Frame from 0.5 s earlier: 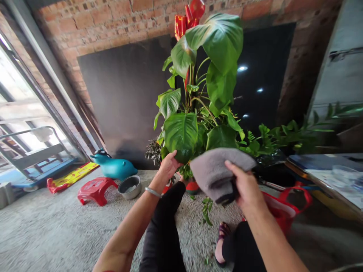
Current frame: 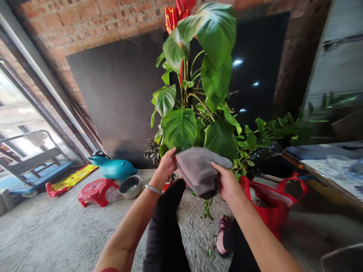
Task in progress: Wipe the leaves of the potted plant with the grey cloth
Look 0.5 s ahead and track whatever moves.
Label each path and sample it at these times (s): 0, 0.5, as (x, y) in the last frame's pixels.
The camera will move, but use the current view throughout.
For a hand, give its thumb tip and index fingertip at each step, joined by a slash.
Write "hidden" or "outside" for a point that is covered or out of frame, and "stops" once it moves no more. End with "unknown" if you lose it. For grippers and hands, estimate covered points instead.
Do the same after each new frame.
grey cloth: (200, 170) (192, 155)
right hand: (207, 161)/(209, 160) (200, 149)/(201, 150)

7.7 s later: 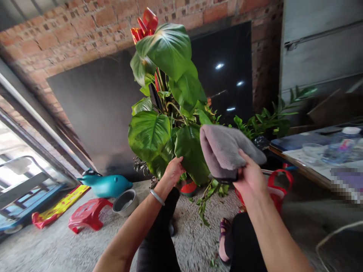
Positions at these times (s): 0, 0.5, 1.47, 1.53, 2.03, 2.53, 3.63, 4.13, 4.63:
grey cloth: (227, 151) (218, 164) (191, 175) (191, 179) (199, 194) (225, 136) (237, 151) (221, 163) (206, 173)
left hand: (184, 156)/(183, 157) (172, 161)/(170, 162) (171, 166)/(166, 168) (168, 168)/(164, 167) (208, 151)/(206, 153) (200, 148)/(197, 150) (190, 150)/(186, 153) (190, 154)/(184, 157) (194, 156)/(187, 161)
right hand: (231, 150)/(231, 149) (223, 162)/(222, 161) (193, 167)/(196, 167) (194, 173)/(196, 173) (202, 187)/(203, 187) (228, 139)/(230, 137) (244, 152)/(242, 148) unknown

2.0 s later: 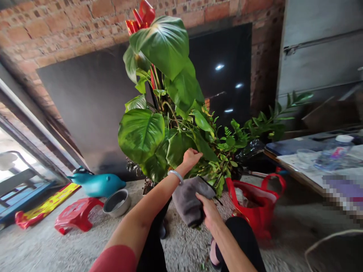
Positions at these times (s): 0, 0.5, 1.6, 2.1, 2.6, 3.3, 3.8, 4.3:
grey cloth: (191, 199) (220, 140) (232, 156) (215, 168) (199, 177) (196, 168) (188, 183) (169, 194)
left hand: (203, 154)/(200, 156) (195, 151)/(191, 152) (184, 153)/(179, 155) (184, 157)/(178, 160) (188, 159)/(180, 164) (122, 159)/(129, 158) (140, 155)/(138, 156) (145, 156)/(144, 158)
right hand: (194, 192)/(196, 191) (223, 143)/(225, 141) (239, 158)/(237, 153) unknown

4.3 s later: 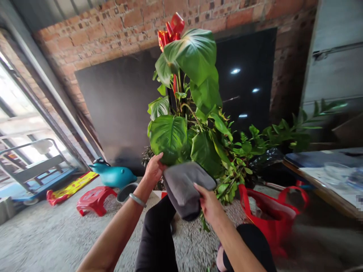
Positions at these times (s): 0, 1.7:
grey cloth: (187, 189) (190, 197)
left hand: (165, 152)/(163, 154) (194, 210)/(190, 205)
right hand: (191, 181)/(191, 182) (187, 216)/(186, 208)

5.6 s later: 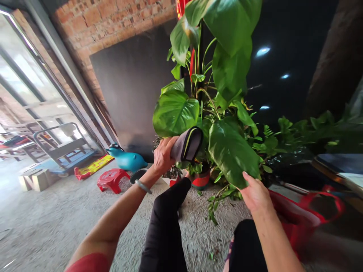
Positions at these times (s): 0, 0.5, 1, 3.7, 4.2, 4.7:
grey cloth: (187, 145) (188, 172) (199, 189) (221, 110) (211, 175) (200, 205)
left hand: (173, 156)/(179, 141) (173, 176)/(181, 163) (194, 198)/(194, 187) (188, 164)/(188, 166) stops
right hand: (241, 170)/(244, 169) (242, 175)/(244, 177) (221, 208)/(218, 204) (214, 129)/(221, 125) (214, 172)/(219, 168) (203, 195)/(206, 195)

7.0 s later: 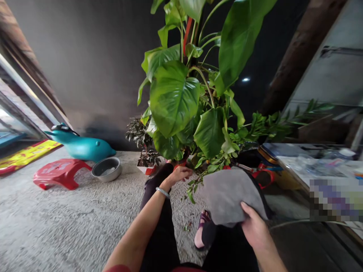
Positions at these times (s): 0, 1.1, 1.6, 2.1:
grey cloth: (233, 196) (233, 137) (262, 128) (221, 221)
left hand: (194, 173)/(194, 171) (201, 155)/(196, 158) (202, 156)/(197, 159) (207, 167)/(202, 159)
right hand: (245, 200)/(243, 195) (237, 141)/(238, 140) (259, 136)/(258, 133) (228, 215)/(226, 215)

